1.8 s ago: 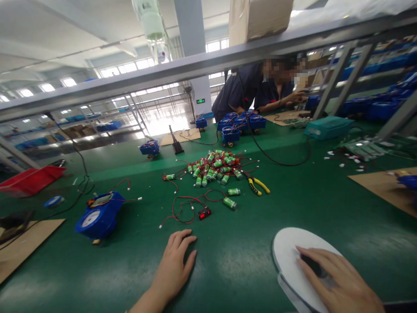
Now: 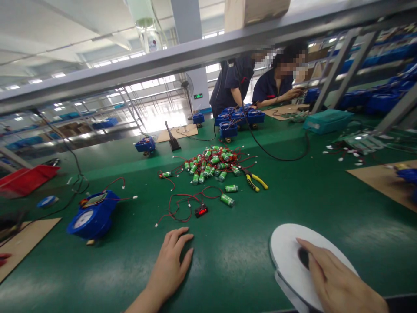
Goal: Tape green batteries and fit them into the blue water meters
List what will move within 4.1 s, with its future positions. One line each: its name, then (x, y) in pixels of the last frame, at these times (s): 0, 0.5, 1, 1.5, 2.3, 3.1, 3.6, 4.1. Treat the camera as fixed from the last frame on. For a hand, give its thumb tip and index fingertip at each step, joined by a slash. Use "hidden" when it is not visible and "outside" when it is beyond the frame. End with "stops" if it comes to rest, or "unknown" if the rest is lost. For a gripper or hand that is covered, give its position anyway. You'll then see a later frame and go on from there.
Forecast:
white foam tape roll: (313, 262) (312, 261) (289, 243) stops
right hand: (311, 260)/(299, 240) (307, 258)/(299, 241) (284, 234)/(277, 224) (285, 235)/(279, 227) (289, 237)/(282, 227) stops

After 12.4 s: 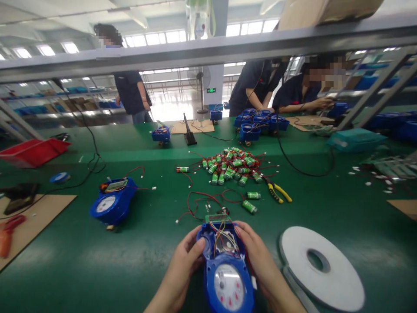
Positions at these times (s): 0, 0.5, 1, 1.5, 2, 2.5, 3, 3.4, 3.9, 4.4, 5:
blue water meter: (225, 268) (226, 278) (225, 276) (220, 235) (220, 246) (227, 280) (225, 283) (229, 292) stops
green circuit board with LCD: (218, 218) (215, 224) (214, 225) (216, 224) (217, 223) (220, 222) (226, 240) (228, 245) (225, 251) (223, 251) (223, 247)
left hand: (204, 237)/(204, 227) (202, 249)/(197, 230) (197, 240)/(199, 231) (194, 243)/(200, 231) (198, 243)/(201, 231) (200, 245)/(202, 232) (199, 245)/(194, 223) (215, 266)/(197, 220) (220, 269)/(207, 229) (219, 268)/(207, 231) (219, 264)/(203, 232)

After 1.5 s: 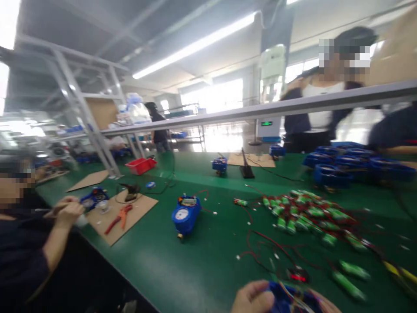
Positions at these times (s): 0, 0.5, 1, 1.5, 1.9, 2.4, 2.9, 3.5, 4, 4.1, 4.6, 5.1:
blue water meter: (293, 300) outside outside outside outside outside outside outside outside outside outside outside
green circuit board with LCD: (289, 281) (293, 280) (297, 279) (313, 306) outside outside outside outside (302, 312) (302, 312) (298, 309) (298, 309)
left hand: (264, 290)/(265, 281) (270, 292)/(268, 282) (272, 297)/(269, 283) (273, 295)/(260, 267) outside/(268, 263) outside/(282, 280) outside/(281, 282) outside/(274, 282) unknown

